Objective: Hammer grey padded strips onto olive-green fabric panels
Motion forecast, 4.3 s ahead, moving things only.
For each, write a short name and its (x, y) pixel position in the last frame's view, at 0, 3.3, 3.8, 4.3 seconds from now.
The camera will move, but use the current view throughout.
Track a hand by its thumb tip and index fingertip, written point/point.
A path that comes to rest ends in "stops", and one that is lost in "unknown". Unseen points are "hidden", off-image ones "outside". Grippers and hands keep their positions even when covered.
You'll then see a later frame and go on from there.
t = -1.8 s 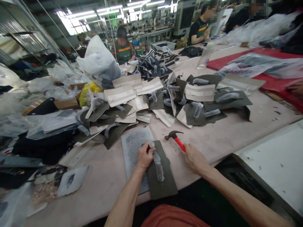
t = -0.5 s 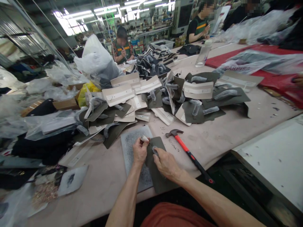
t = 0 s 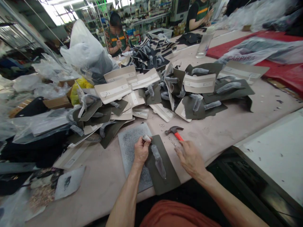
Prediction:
small white cylindrical punch: (146, 139) hidden hidden (136, 156)
olive panel with grey padded strip: (161, 164) (130, 178) hidden hidden
right hand: (176, 149)/(177, 143) (138, 169)/(125, 169) unknown

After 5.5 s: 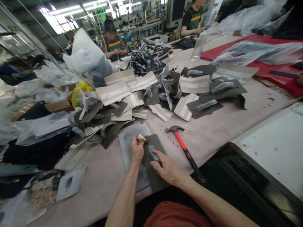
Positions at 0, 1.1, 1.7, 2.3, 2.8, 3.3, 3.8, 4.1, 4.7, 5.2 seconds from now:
red and black claw hammer: (185, 150) (180, 133) (170, 146) (188, 146) (188, 146) (188, 146) (188, 146) (188, 146) (188, 145) (180, 136)
small white cylindrical punch: (141, 137) (148, 140) (148, 141) (147, 140) (143, 135) (125, 132) (143, 138) (143, 139) (148, 140) (150, 142)
olive panel with grey padded strip: (157, 162) (159, 163) (159, 165) (160, 165) (150, 164) (158, 160) (160, 164) stops
left hand: (145, 138)/(144, 137) (151, 143)/(151, 139) (151, 143)/(152, 140) (152, 141)/(149, 138) (146, 133)/(141, 132) (134, 131)/(130, 131) (148, 139)/(146, 137) (147, 139)/(147, 138) (150, 142)/(151, 140) (152, 144)/(153, 141)
right hand: (154, 162)/(152, 151) (176, 136)/(177, 142) (170, 141)/(174, 145) (163, 162)/(153, 157) (150, 164)/(149, 159) (156, 148)/(157, 143) (151, 150)/(153, 147) (151, 157)/(152, 149) (188, 149)/(189, 147) (175, 140)/(179, 145)

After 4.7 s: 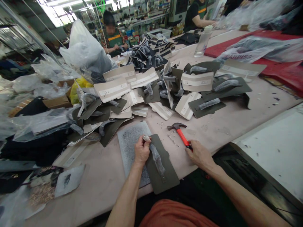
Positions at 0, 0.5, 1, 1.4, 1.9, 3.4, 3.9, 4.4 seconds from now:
red and black claw hammer: (187, 144) (180, 136) (173, 146) (184, 140) (192, 147) hidden hidden hidden
small white cylindrical punch: (146, 139) (149, 140) (148, 142) (148, 140) (134, 138) hidden hidden hidden
olive panel with grey padded strip: (160, 163) (161, 164) (160, 166) (161, 163) (159, 163) outside outside hidden
left hand: (149, 140)/(150, 139) (151, 142)/(151, 139) (151, 143)/(151, 140) (151, 142)/(150, 138) (138, 137)/(135, 138) unknown
right hand: (187, 148)/(188, 146) (175, 140)/(178, 145) (172, 145)/(176, 149) (180, 143)/(179, 138) (166, 149)/(162, 146) outside/(19, 224) outside (99, 139)/(101, 139)

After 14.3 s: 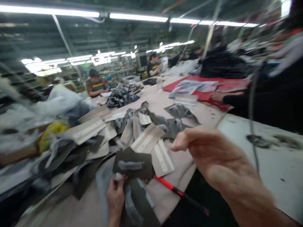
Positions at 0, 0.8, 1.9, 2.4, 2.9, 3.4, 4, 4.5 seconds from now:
red and black claw hammer: (173, 188) (173, 188) (173, 188) (171, 186) (172, 201) (153, 179) (147, 178) (156, 177)
small white cylindrical punch: (118, 177) (115, 182) (116, 183) (117, 183) (120, 183) (121, 185) stops
olive panel with grey padded strip: (138, 205) (138, 205) (131, 212) (134, 214) stops
olive panel with grey padded strip: (133, 165) (131, 165) (131, 156) stops
left hand: (124, 176)/(123, 176) (119, 181)/(119, 180) (120, 182)/(121, 181) (120, 183)/(122, 181) (123, 186)/(124, 182) (124, 189)/(125, 184) stops

